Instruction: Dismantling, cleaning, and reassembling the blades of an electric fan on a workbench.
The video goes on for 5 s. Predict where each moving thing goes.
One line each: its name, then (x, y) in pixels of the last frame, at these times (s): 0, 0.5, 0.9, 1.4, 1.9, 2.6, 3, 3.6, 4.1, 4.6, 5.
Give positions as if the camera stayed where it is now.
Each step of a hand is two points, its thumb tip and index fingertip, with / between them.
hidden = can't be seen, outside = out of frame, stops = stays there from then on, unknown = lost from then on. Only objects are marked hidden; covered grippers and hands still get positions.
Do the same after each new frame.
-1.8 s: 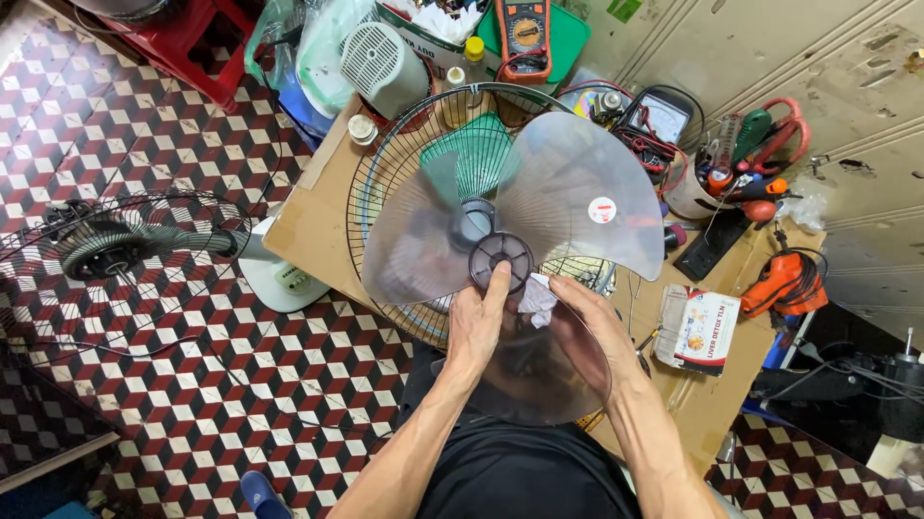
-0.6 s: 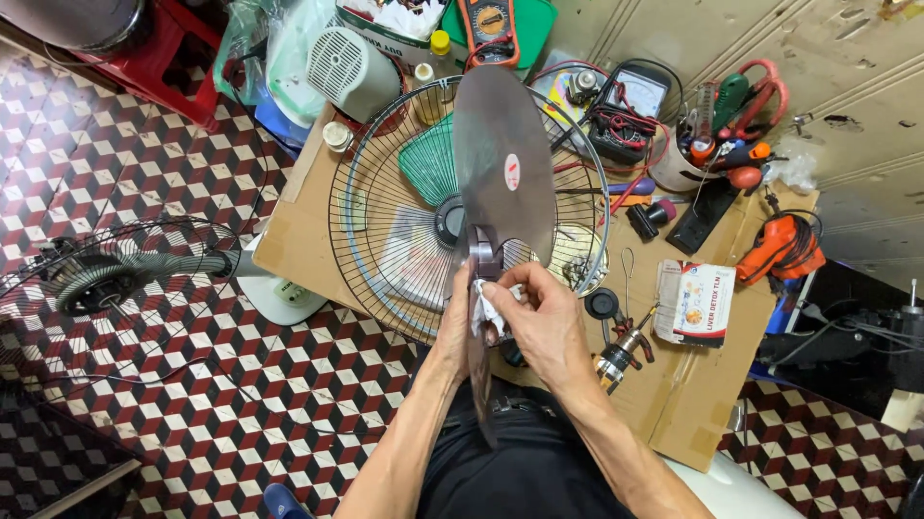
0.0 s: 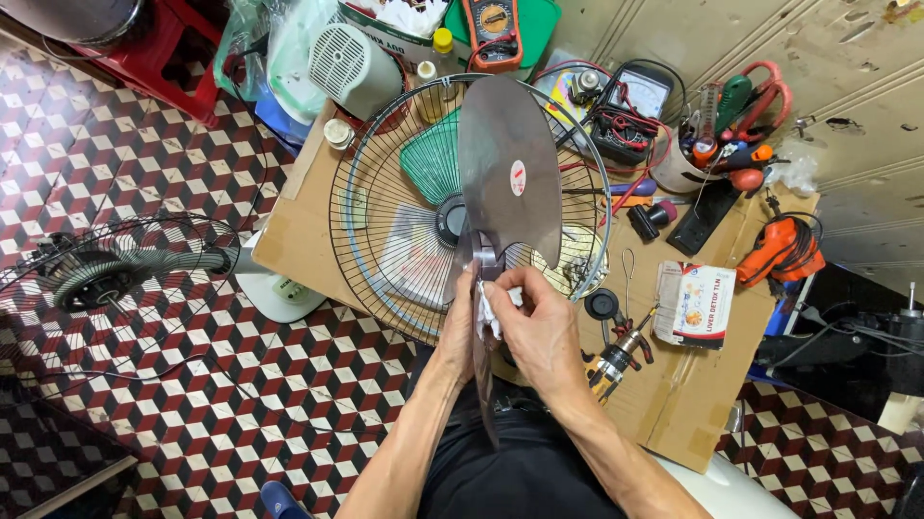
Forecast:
translucent grey three-blade fan rotor: (485, 259) (487, 255) (498, 256) (500, 258) (500, 247) (457, 241) (454, 243) (480, 252) (464, 246) (486, 244) (469, 247)
crumpled white tissue: (491, 310) (498, 301) (521, 275) (499, 300) (499, 307) (561, 259) (626, 273) stops
left hand: (461, 267)/(512, 280) (464, 262)/(507, 272) (485, 266)/(518, 266) (494, 262)/(508, 310) (498, 252)/(511, 303) (458, 249)/(476, 274) (460, 252)/(474, 265) (488, 262)/(486, 265) (462, 252)/(478, 271) (459, 255)/(501, 291) (460, 258)/(493, 297)
right hand: (488, 289)/(495, 295) (490, 288)/(496, 282) (508, 268)/(514, 265) (531, 279)/(528, 270) (543, 283)/(535, 278) (582, 254)/(579, 245) (633, 237)/(631, 230) (516, 270)/(508, 277) (548, 259)/(533, 272) (494, 287)/(511, 204) (461, 290)/(481, 193)

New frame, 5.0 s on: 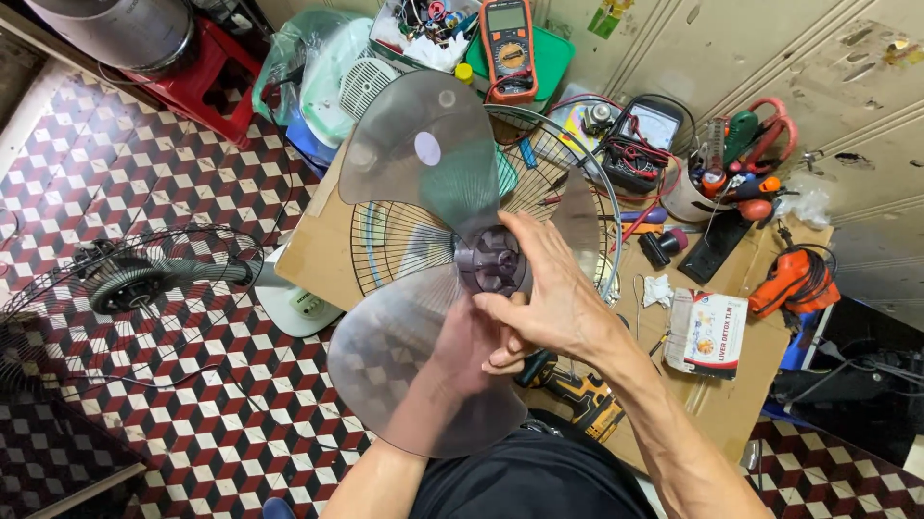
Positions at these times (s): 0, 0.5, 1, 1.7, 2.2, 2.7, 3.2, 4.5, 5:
translucent grey three-blade fan rotor: (492, 264) (519, 257) (520, 261) (519, 266) (522, 268) (523, 266) (524, 268) (859, 461) (832, 420)
crumpled white tissue: (657, 291) (657, 291) (657, 291) (657, 291) (657, 291) (657, 291) (657, 291) (710, 259) (752, 254)
left hand: (482, 275)/(513, 313) (430, 273)/(473, 294) (483, 294)/(481, 283) (489, 295)/(494, 296) (490, 300)/(493, 299) (488, 296)/(494, 297) (493, 299)/(495, 303) (644, 283)/(647, 284) (664, 271)/(655, 264)
right hand: (484, 305)/(507, 213) (513, 291)/(522, 215) (517, 295)/(518, 222) (516, 299)/(517, 229) (518, 299)/(521, 230) (520, 297)/(525, 229) (519, 298)/(524, 231) (803, 457)/(910, 453) (790, 424)/(886, 409)

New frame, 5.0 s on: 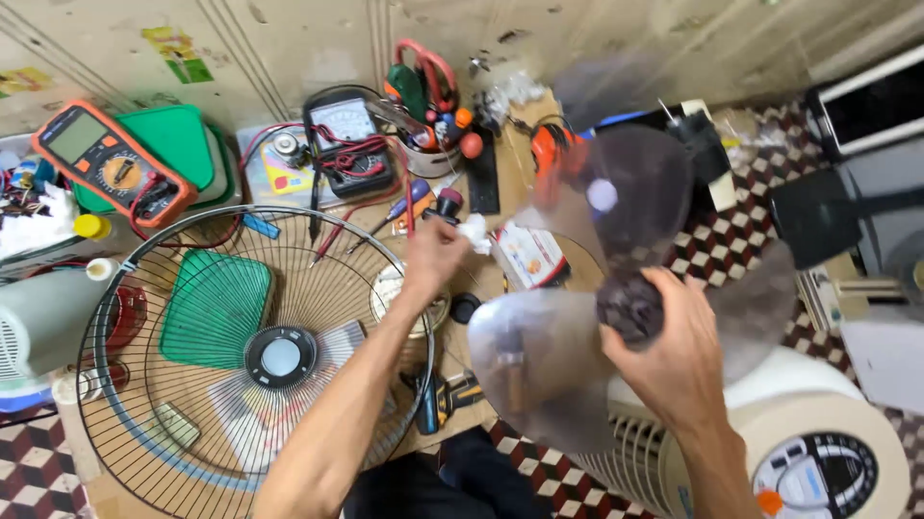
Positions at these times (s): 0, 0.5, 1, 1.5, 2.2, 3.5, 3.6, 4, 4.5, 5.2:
translucent grey three-blade fan rotor: (631, 307) (520, 270) (476, 260) (455, 255) (446, 262) (511, 254) (509, 257) (485, 261) (435, 272) (420, 278)
crumpled white tissue: (475, 234) (471, 373) (400, 355) (389, 359) (371, 396) (298, 425) (323, 415) (346, 367) hidden hidden
left hand: (463, 240)/(453, 239) (478, 356)/(461, 331) (416, 333)/(406, 319) (374, 318)/(385, 334) (404, 374)/(410, 361) (291, 388)/(311, 395) (309, 385)/(331, 393) (357, 365)/(338, 341) (374, 386)/(371, 362) (387, 383)/(395, 380)
right hand: (611, 331)/(653, 273) (509, 342)/(519, 270) (459, 356)/(448, 288) (438, 363)/(414, 303) (417, 383)/(379, 333) (483, 345)/(469, 282) (481, 347)/(469, 284) (458, 357)/(438, 296) (404, 389)/(358, 341) (397, 402)/(347, 355)

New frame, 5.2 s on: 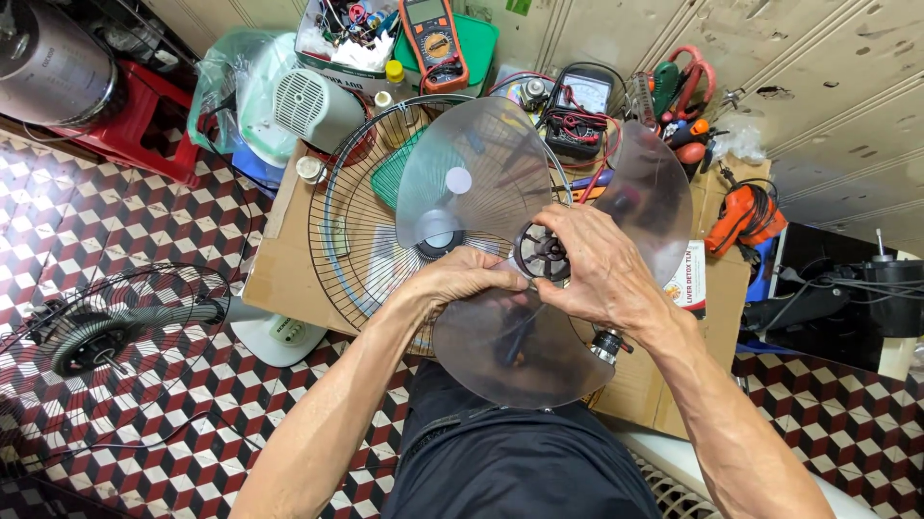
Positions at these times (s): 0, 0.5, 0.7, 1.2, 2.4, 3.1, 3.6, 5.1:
translucent grey three-blade fan rotor: (543, 251) (545, 251) (544, 251) (570, 249) (448, 262) (457, 221) (457, 221) hidden
glossy black refrigerator door: (29, 497) (29, 497) (29, 497) (29, 497) (29, 497) (29, 497) (29, 497) outside
left hand: (521, 282)/(523, 287) (514, 281)/(519, 283) (510, 280)/(517, 283) (432, 257)/(438, 262) (359, 471)/(361, 470) outside/(148, 469) outside outside
right hand: (542, 284)/(540, 220) (544, 285)/(542, 222) (543, 285)/(543, 223) (562, 274)/(568, 220) (412, 300)/(387, 259) (184, 373)/(163, 386) outside outside

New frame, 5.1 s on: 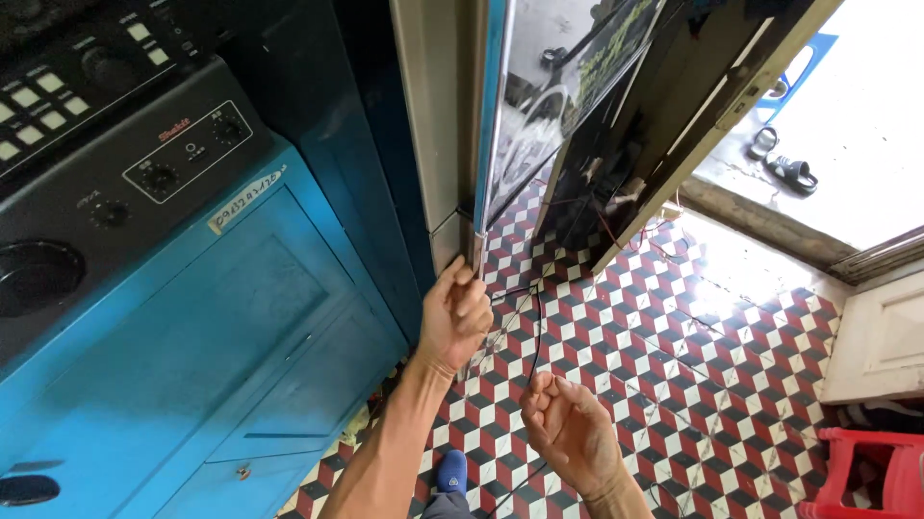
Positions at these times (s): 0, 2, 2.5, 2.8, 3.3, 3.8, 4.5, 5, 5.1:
glossy black refrigerator door: (513, 238) (614, 52) (614, 52) (614, 52) (662, 107) (620, 155) hidden hidden hidden
small white plastic bottle: hidden hidden hidden hidden (517, 235) (596, 336) outside outside outside
left hand: (457, 263)/(462, 286) (501, 120)/(488, 105) (515, 122)/(499, 110) (504, 97)/(487, 101) (528, 249)/(507, 238) (597, 358)/(592, 330) outside outside outside

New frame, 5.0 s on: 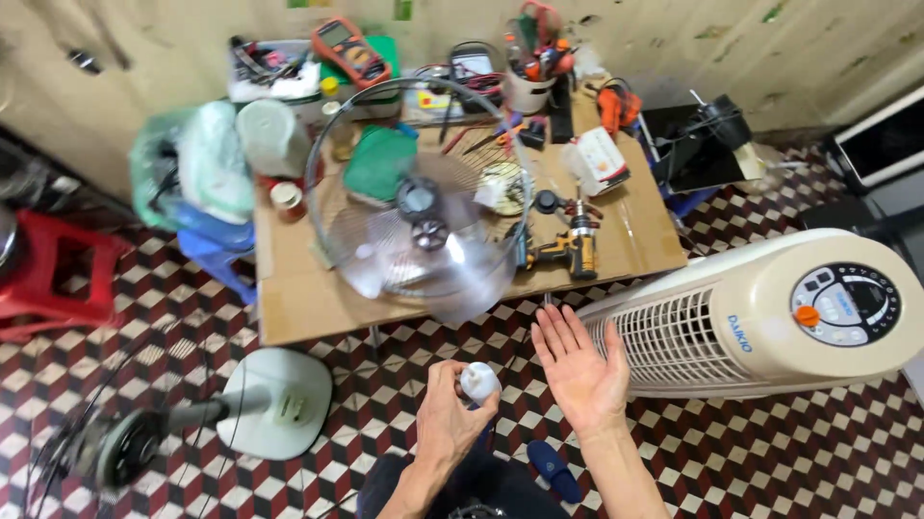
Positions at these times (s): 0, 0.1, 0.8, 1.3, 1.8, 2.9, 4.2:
crumpled white tissue: (474, 193) (474, 193) (474, 193) (474, 193) (499, 212) (549, 194) (483, 178)
small white plastic bottle: (478, 383) (507, 356) (612, 179) (601, 142) (583, 137) stops
left hand: (495, 397)/(466, 370) (521, 372)/(492, 343) (619, 194)/(599, 176) (598, 160)/(586, 137) (528, 207)/(520, 196) (542, 179)/(533, 183) (491, 169)/(482, 156)
right hand: (613, 323)/(565, 309) (640, 314)/(592, 300) (714, 265)/(669, 262) (643, 212)/(624, 217) (602, 200)/(589, 204) (560, 177)/(555, 173) (589, 133)/(536, 149)

